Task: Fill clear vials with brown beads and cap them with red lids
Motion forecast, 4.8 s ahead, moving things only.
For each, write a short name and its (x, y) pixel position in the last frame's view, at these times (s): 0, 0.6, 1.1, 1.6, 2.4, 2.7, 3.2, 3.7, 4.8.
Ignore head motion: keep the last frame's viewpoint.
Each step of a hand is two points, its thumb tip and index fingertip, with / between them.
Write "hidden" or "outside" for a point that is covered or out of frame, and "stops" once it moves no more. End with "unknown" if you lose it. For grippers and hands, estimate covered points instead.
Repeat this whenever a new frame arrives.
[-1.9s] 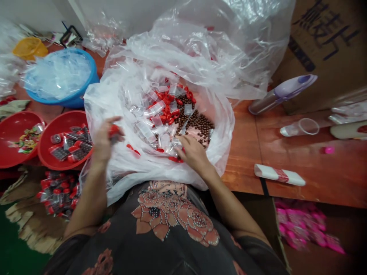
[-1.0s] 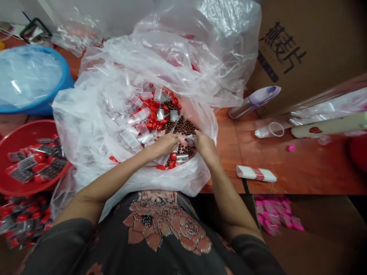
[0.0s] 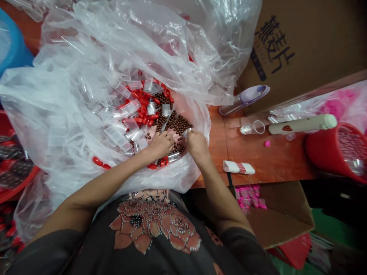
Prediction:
clear vial: (186, 134) (172, 129) (163, 130) (141, 133) (139, 142) (145, 149) (149, 157) (152, 156) (154, 158)
red lid: hidden hidden hidden hidden (157, 127) (160, 142) (157, 149) (160, 149) (160, 152)
left hand: (173, 145)/(173, 144) (170, 136)/(171, 137) (164, 133)/(164, 127) (147, 136)/(145, 128) (143, 146)/(144, 139) (151, 153)/(154, 143) (157, 159)/(161, 154) (157, 160)/(160, 141) (158, 160)/(161, 145)
right hand: (188, 137)/(187, 136) (172, 131)/(174, 119) (179, 124)/(174, 117) (155, 121)/(152, 118) (155, 130)/(152, 121) (164, 145)/(159, 136) (157, 157)/(154, 146) (163, 156)/(157, 142) (162, 157)/(154, 149)

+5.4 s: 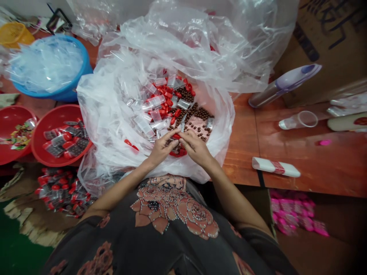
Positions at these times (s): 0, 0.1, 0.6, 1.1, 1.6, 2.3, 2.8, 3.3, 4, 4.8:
clear vial: (174, 141) (175, 143) (175, 142) (173, 143) (171, 146) (169, 150) hidden hidden hidden hidden
red lid: (177, 136) (179, 136) (176, 135) (176, 138) (174, 138) (170, 142) hidden hidden hidden hidden
left hand: (178, 141)/(181, 130) (177, 140)/(180, 130) (173, 137)/(173, 127) (172, 137)/(174, 125) (168, 130)/(174, 125) (168, 134)/(175, 133) unknown
right hand: (180, 140)/(173, 133) (182, 138)/(177, 130) (186, 139)/(180, 135) (180, 137)/(177, 127) (167, 152)/(171, 132) (164, 156)/(168, 142) (193, 138)/(189, 136) (183, 140)/(182, 132) (185, 135)/(192, 123) unknown

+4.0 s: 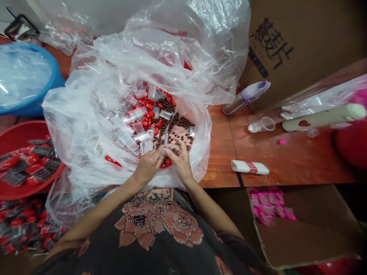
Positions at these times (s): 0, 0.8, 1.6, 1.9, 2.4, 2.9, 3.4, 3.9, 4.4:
clear vial: (192, 131) hidden (175, 129) (169, 136) (163, 138) (161, 139) (158, 140) (153, 142) (146, 140)
left hand: (163, 156)/(166, 149) (163, 161)/(166, 155) (163, 150)/(161, 143) (169, 144)/(168, 136) (167, 143)/(165, 138) (164, 145)/(166, 136) (160, 145)/(162, 137) (156, 145)/(158, 137) (149, 143)/(148, 137)

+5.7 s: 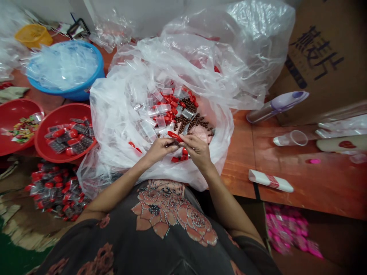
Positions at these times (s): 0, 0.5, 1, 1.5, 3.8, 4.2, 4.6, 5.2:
clear vial: (173, 142) (175, 144) (174, 152) (169, 154) hidden hidden hidden hidden
red lid: (175, 136) (178, 138) (176, 144) (171, 146) hidden hidden hidden hidden
left hand: (179, 148)/(182, 146) (181, 147)/(184, 144) (167, 130)/(178, 144) (171, 135)/(178, 147) (192, 128)/(194, 127) (183, 126)/(184, 128) (184, 126)/(185, 128) (186, 126)/(186, 129)
right hand: (181, 143)/(178, 135) (184, 146)/(180, 137) (171, 158)/(175, 141) (168, 160)/(172, 140) (203, 122)/(200, 116) (201, 119)/(192, 117) (201, 124)/(191, 119) (196, 134)/(193, 128)

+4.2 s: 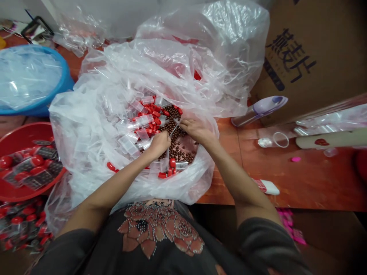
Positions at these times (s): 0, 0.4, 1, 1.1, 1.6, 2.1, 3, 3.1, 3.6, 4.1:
clear vial: hidden hidden hidden hidden (173, 138) (161, 146) (138, 137) (138, 137) (147, 147) (153, 162)
red lid: hidden hidden hidden hidden hidden hidden (164, 113) (163, 113) (165, 134) (160, 153)
left hand: (167, 137)/(169, 139) (168, 138)/(170, 140) (170, 138)/(171, 141) (170, 138)/(170, 140) (168, 143)/(172, 136) (166, 150)/(166, 140) (145, 142)/(144, 131) (144, 142)/(142, 131) (150, 152)/(151, 143) (155, 168)/(159, 155)
right hand: (186, 129)/(177, 127) (186, 134)/(175, 129) (182, 145)/(178, 138) (178, 143)/(175, 135) (174, 141)/(177, 131) (181, 140)/(179, 134) (163, 118)/(161, 111) (165, 119)/(163, 113) (166, 140)/(166, 131) (165, 158)/(159, 149)

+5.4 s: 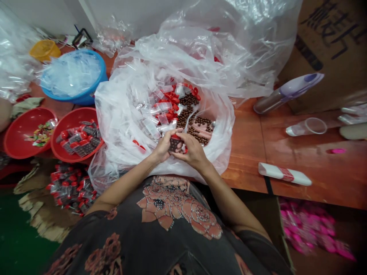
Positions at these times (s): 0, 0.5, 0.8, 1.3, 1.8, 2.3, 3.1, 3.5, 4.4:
clear vial: (175, 145) (176, 143) (175, 142) (169, 149) (160, 149) (156, 155) hidden hidden hidden
red lid: (175, 137) (178, 134) (178, 133) (170, 142) (161, 141) (157, 147) hidden hidden hidden
left hand: (176, 128)/(184, 128) (178, 123)/(186, 131) (176, 121)/(183, 134) (171, 132)/(177, 139) (160, 131)/(166, 144) (157, 136)/(164, 144) (104, 119)/(100, 108) (192, 142)/(199, 138) (200, 146)/(194, 146)
right hand: (174, 151)/(175, 133) (186, 131)/(184, 120) (172, 148)/(175, 127) (166, 154)/(169, 137) (158, 156)/(161, 137) (153, 163)/(158, 144) (206, 136)/(201, 136) (200, 148)/(196, 143) (201, 146)/(200, 136)

